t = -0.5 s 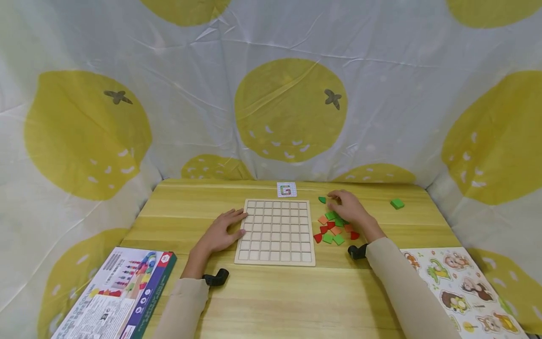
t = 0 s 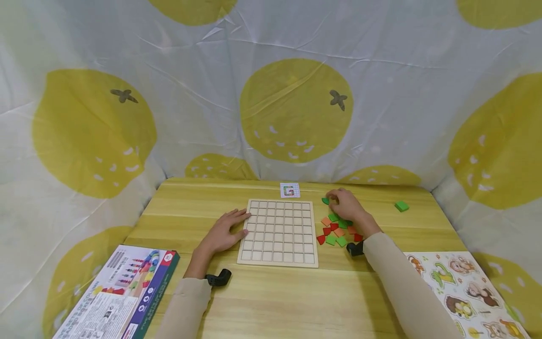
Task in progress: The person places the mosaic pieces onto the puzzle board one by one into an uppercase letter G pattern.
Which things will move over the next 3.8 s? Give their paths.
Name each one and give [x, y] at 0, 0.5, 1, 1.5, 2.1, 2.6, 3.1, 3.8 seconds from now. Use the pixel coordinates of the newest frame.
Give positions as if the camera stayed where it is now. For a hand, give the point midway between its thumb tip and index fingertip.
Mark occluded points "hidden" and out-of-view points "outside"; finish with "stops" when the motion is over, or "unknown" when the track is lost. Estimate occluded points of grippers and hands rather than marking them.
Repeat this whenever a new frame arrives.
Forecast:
dark green quarter-circle tile: [350, 222] [350, 222] [350, 222] [351, 221] [353, 218] [353, 217] [352, 216] [333, 209]
right hand: [322, 201] [318, 203] [334, 209] [346, 220] [348, 220] [347, 218] [349, 219] [331, 212]

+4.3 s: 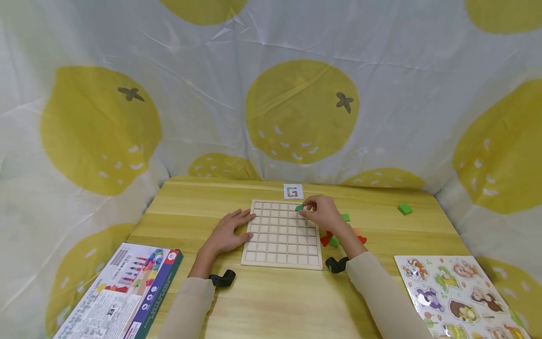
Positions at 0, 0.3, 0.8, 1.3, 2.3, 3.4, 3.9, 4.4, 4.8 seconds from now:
dark green quarter-circle tile: [299, 208] [286, 208] [269, 212] stops
right hand: [296, 210] [281, 210] [265, 213] [261, 213] [275, 209] [341, 218] [343, 227] stops

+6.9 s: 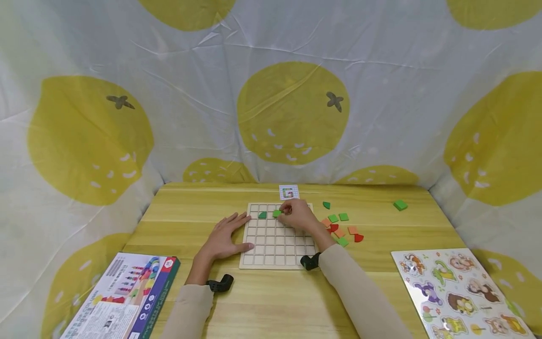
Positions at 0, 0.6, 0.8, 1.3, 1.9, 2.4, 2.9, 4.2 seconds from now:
right hand: [272, 216] [267, 216] [266, 216] [269, 214] [302, 210] [327, 211] [338, 215] [347, 229]

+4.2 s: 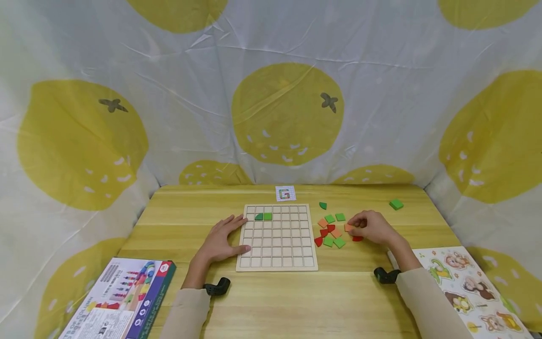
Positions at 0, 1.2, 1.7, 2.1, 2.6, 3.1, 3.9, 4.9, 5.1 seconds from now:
orange square tile: [348, 228] [321, 214] [297, 214] [284, 214] [276, 216] stops
right hand: [344, 229] [316, 218] [291, 217] [278, 217] [270, 217] [270, 218] [276, 215] [319, 207] [322, 208]

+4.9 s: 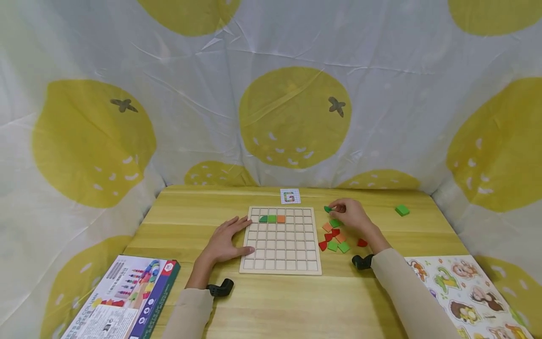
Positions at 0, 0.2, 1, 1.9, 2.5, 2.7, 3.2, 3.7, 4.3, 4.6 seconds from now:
dark green quarter-circle tile: [328, 209] [328, 209] [325, 208] [328, 212] [327, 213] [327, 212] [326, 211] [313, 214] [296, 217] [293, 219]
right hand: [324, 211] [326, 211] [319, 209] [324, 213] [324, 215] [323, 215] [321, 214] [308, 216] [291, 219] [287, 220]

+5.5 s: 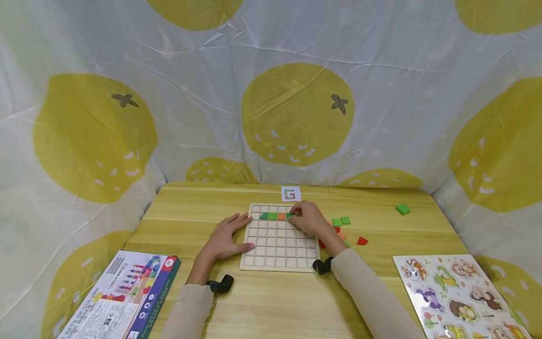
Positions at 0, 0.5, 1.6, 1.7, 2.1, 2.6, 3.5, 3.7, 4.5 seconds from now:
light green square tile: [346, 220] [346, 220] [346, 220] [346, 220] [346, 220] [346, 220] [320, 215] [309, 214] [272, 220]
right hand: [283, 218] [289, 217] [339, 219] [339, 221] [342, 222] [343, 222] [316, 218] [304, 218] [266, 223]

